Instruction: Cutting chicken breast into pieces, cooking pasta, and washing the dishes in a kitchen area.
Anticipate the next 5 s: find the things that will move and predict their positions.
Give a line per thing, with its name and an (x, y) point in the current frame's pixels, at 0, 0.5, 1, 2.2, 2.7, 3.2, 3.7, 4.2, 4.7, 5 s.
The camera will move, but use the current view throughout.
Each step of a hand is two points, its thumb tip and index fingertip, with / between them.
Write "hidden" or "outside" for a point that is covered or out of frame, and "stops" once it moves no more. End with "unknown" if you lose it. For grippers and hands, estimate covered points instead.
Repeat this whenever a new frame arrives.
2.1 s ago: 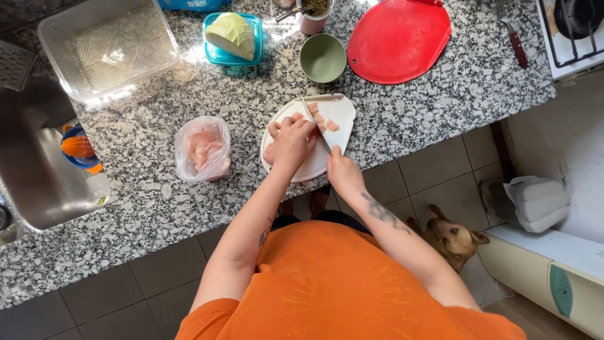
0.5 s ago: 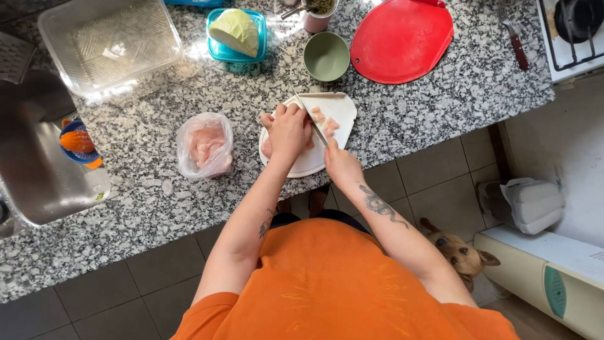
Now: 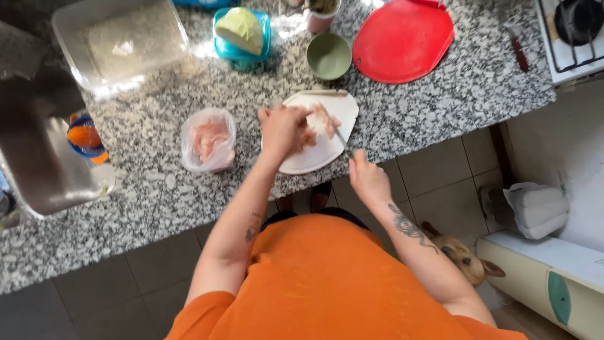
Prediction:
black-handled kitchen knife: (342, 140) (313, 153) (322, 154) (340, 144) (347, 128) (306, 145) (308, 152) (300, 139) (307, 130) (324, 124)
piece of raw chicken breast: (302, 137) (286, 142) (283, 145) (279, 141) (293, 139) (291, 142) (290, 140) (290, 140) (199, 134) (238, 135)
left hand: (307, 133)/(310, 114) (281, 153)/(273, 135) (280, 156)/(270, 141) (281, 151)/(273, 137) (296, 148)/(287, 134) (296, 148)/(292, 135) (294, 146)/(290, 134) (294, 148)/(289, 136) (212, 139)/(195, 129) (279, 126)/(282, 117)
right hand: (349, 164)/(357, 163) (328, 177)/(334, 173) (335, 180)/(340, 179) (358, 175)/(364, 176) (359, 158)/(368, 160) (322, 173)/(326, 173) (319, 176)/(324, 174) (317, 163)/(320, 156) (321, 153)/(328, 149) (333, 149)/(339, 154)

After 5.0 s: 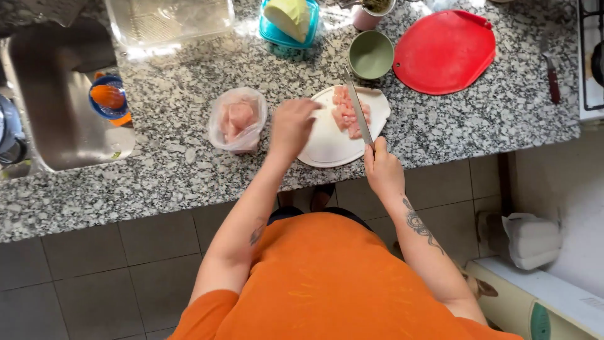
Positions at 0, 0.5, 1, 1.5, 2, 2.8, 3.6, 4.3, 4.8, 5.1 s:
black-handled kitchen knife: (362, 121) (360, 140) (334, 117) (345, 133) (330, 119) (338, 135) (361, 132) (349, 146) (358, 132) (353, 143)
piece of raw chicken breast: (275, 118) (333, 129) (327, 128) (325, 134) (324, 131) (325, 130) (339, 134) (334, 135) hidden hidden
left hand: (316, 117)/(322, 108) (338, 130)/(335, 125) (329, 133)/(329, 121) (328, 140)/(328, 127) (327, 133)/(325, 127) (327, 130)/(327, 126) (330, 140)/(344, 129) (334, 136)/(330, 132) (330, 139)/(330, 115) (325, 130)/(325, 126)
right hand: (368, 148)/(371, 153) (361, 168)/(366, 169) (338, 139)/(340, 143) (353, 159)/(356, 159) (337, 146)/(340, 138) (346, 161)/(349, 164) (362, 154)/(366, 159) (354, 168)/(358, 171) (362, 156)/(367, 159) (357, 165)/(363, 167)

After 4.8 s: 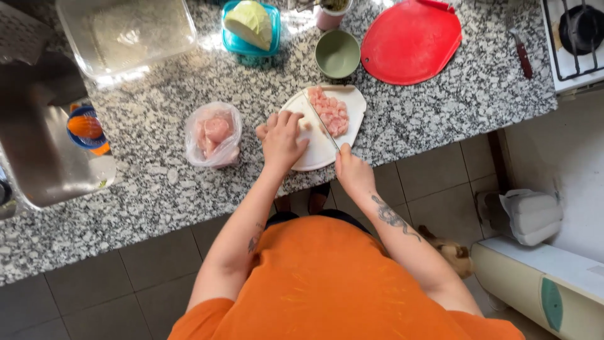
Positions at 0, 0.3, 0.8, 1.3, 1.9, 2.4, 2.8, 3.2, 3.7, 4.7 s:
black-handled kitchen knife: (327, 132) (324, 144) (317, 144) (323, 142) (348, 129) (370, 108) (388, 119) (388, 97) stops
white cutting board: (319, 127) (319, 127) (319, 127) (319, 127) (319, 127) (313, 125) (302, 144) (308, 131) stops
diced raw chicken: (329, 111) (329, 111) (329, 111) (329, 111) (329, 111) (326, 113) (315, 132) (322, 121) stops
left hand: (305, 142)/(301, 118) (299, 133)/(298, 130) (300, 132)/(295, 130) (301, 127)/(299, 118) (257, 131)/(227, 105) (283, 148)/(261, 129) (272, 152)/(273, 144) (280, 131)/(277, 130) (429, 152)/(430, 124) outside
right hand: (337, 155)/(343, 158) (333, 165)/(339, 166) (328, 165)/(333, 167) (334, 169)/(342, 166) (352, 163)/(363, 164) (352, 131)/(365, 131) (373, 140)/(384, 148) (384, 135)/(398, 116) (521, 148)/(531, 140) outside

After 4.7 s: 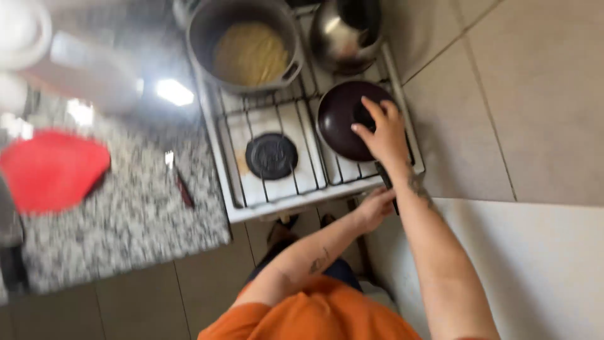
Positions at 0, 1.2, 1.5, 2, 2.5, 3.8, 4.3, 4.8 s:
wooden-handled fork: (180, 181) (180, 181) (180, 181) (201, 130) (232, 50) (238, 20) outside hidden
small black frying pan: (363, 142) (268, 151) stops
left hand: (398, 189)/(393, 189) (236, 257)/(259, 248) (91, 285)/(104, 279) (45, 274)/(46, 252) (78, 217)/(91, 207) (88, 206)/(100, 200) (93, 207)/(106, 202) (92, 208)/(106, 203)
right hand: (355, 126)/(364, 98) (340, 127)/(354, 108) (159, 210)/(151, 204) (137, 203)/(145, 190) (234, 57)/(231, 47) outside/(250, 8) outside unknown

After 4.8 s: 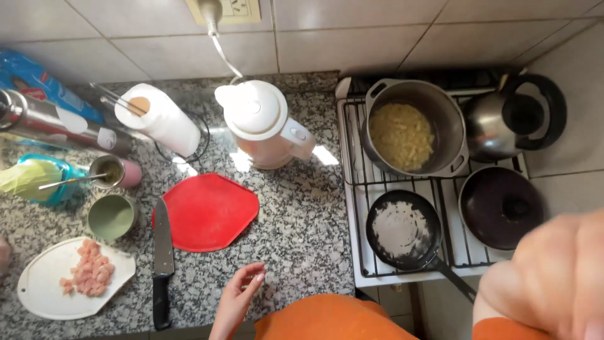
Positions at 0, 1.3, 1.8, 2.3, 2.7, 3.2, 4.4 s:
wooden-handled fork: hidden (407, 129) (424, 150) (333, 213) (324, 204) (313, 194) (313, 194)
left hand: (261, 276)/(264, 269) (262, 276)/(265, 265) (259, 286)/(263, 274) (248, 322)/(252, 307) outside outside outside

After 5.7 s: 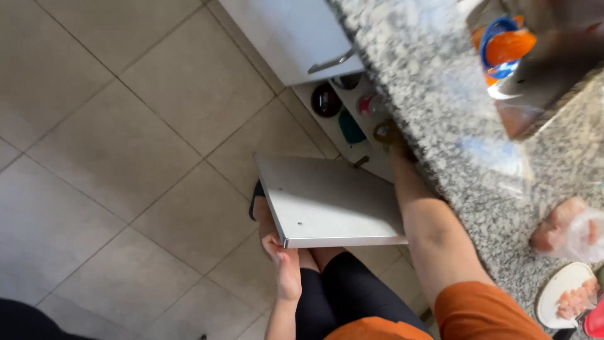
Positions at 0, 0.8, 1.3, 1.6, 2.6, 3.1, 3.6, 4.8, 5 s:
white cabinet door: (332, 203) (338, 215) outside hidden hidden hidden hidden hidden hidden
bottle of cooking oil: (387, 133) (332, 149) outside outside outside outside outside outside outside
yellow bottle cap: hidden (349, 148) outside outside outside stops
left hand: (281, 251)/(281, 247) (277, 252)/(274, 246) outside outside outside outside outside outside outside
right hand: (376, 136)/(383, 123) (347, 157)/(356, 149) outside outside outside outside outside outside outside

